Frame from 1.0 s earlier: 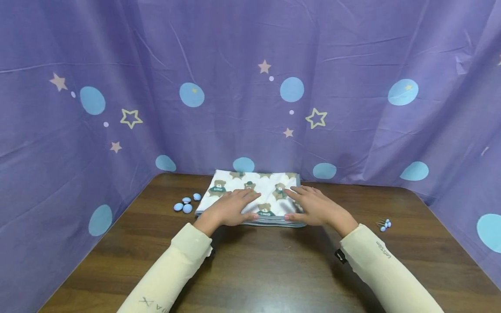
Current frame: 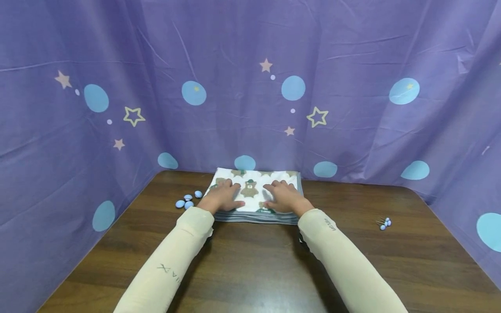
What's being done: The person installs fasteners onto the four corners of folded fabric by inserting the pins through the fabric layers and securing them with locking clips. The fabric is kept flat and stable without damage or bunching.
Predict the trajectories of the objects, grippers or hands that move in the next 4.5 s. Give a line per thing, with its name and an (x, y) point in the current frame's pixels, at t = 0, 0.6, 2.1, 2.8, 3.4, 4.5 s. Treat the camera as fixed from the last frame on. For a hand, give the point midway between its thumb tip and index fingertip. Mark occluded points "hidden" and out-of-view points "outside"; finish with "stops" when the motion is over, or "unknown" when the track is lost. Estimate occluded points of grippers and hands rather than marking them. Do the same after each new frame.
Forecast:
folded teddy bear print fabric: (254, 195) (255, 195) (276, 199) (284, 200) (290, 203) (297, 209)
left hand: (237, 194) (239, 198) (260, 202) (268, 202) (275, 204) (281, 210)
right hand: (258, 195) (258, 199) (280, 203) (289, 205) (296, 209) (304, 215)

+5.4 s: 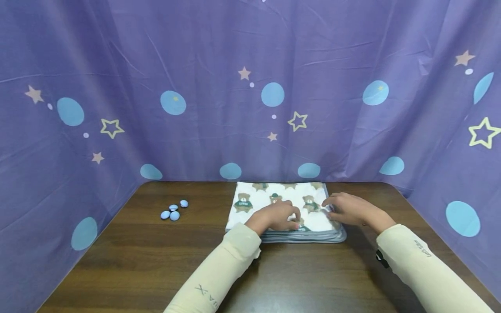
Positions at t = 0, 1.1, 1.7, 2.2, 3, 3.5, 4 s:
small blue-headed pin: hidden hidden hidden (360, 216) (343, 207) (324, 198) (316, 195)
left hand: (293, 224) (317, 231) (318, 226) (318, 220) (307, 198) (302, 192) (302, 192)
right hand: (319, 210) (359, 225) (360, 224) (353, 219) (336, 209) (319, 200) (311, 198)

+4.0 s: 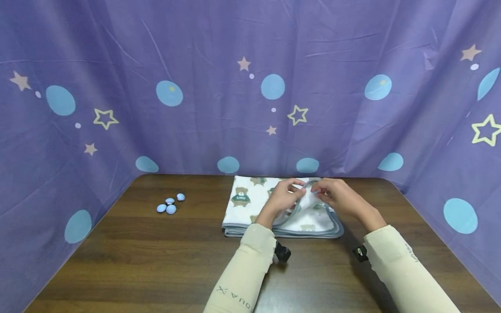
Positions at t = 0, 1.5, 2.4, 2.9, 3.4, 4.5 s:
left hand: (301, 188) (301, 188) (301, 190) (305, 195) (295, 193) (202, 184)
right hand: (310, 195) (305, 182) (305, 187) (308, 187) stops

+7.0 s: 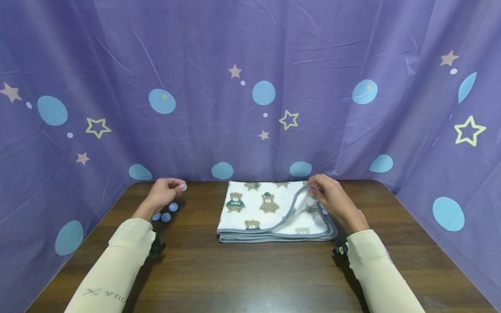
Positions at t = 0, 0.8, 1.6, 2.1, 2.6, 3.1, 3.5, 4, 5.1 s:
round light blue locking clip: (184, 187) (244, 189) (282, 186) (294, 180) (300, 182) (299, 182) (300, 182) (301, 184) (305, 189)
left hand: (180, 185) (238, 187) (277, 182) (288, 177) (293, 179) (293, 180) (293, 180) (294, 181) (302, 198)

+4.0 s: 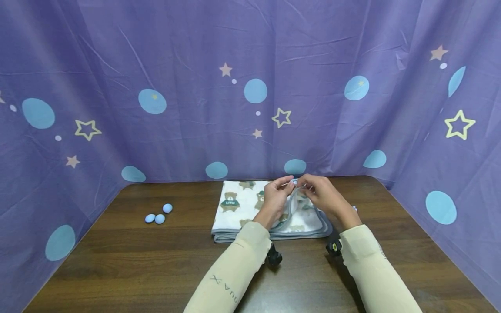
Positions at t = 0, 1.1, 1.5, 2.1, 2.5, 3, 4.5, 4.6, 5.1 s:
left hand: (288, 179) (296, 196) (291, 199) (270, 185) (262, 188) (253, 190) (296, 220) (297, 223) (297, 230)
right hand: (294, 189) (296, 186) (300, 185) (306, 190) (322, 194) (343, 205) (349, 214) (348, 214) (339, 210)

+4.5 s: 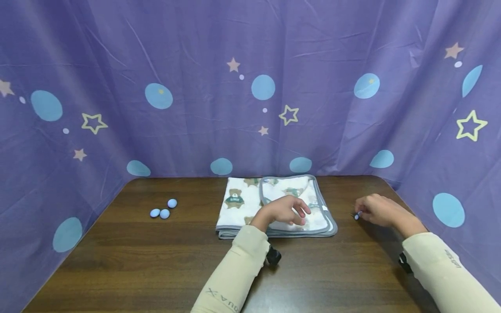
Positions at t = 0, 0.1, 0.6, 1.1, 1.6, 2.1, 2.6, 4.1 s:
small blue-headed pin: (359, 212) (358, 212) (351, 208) (343, 204) (331, 201) (314, 199) (305, 195) hidden
left hand: (301, 220) (302, 222) (302, 229) (302, 213) (295, 198) (288, 190) (286, 188) (285, 187)
right hand: (354, 215) (353, 214) (345, 211) (336, 206) (326, 203) (309, 201) (298, 195) (291, 180)

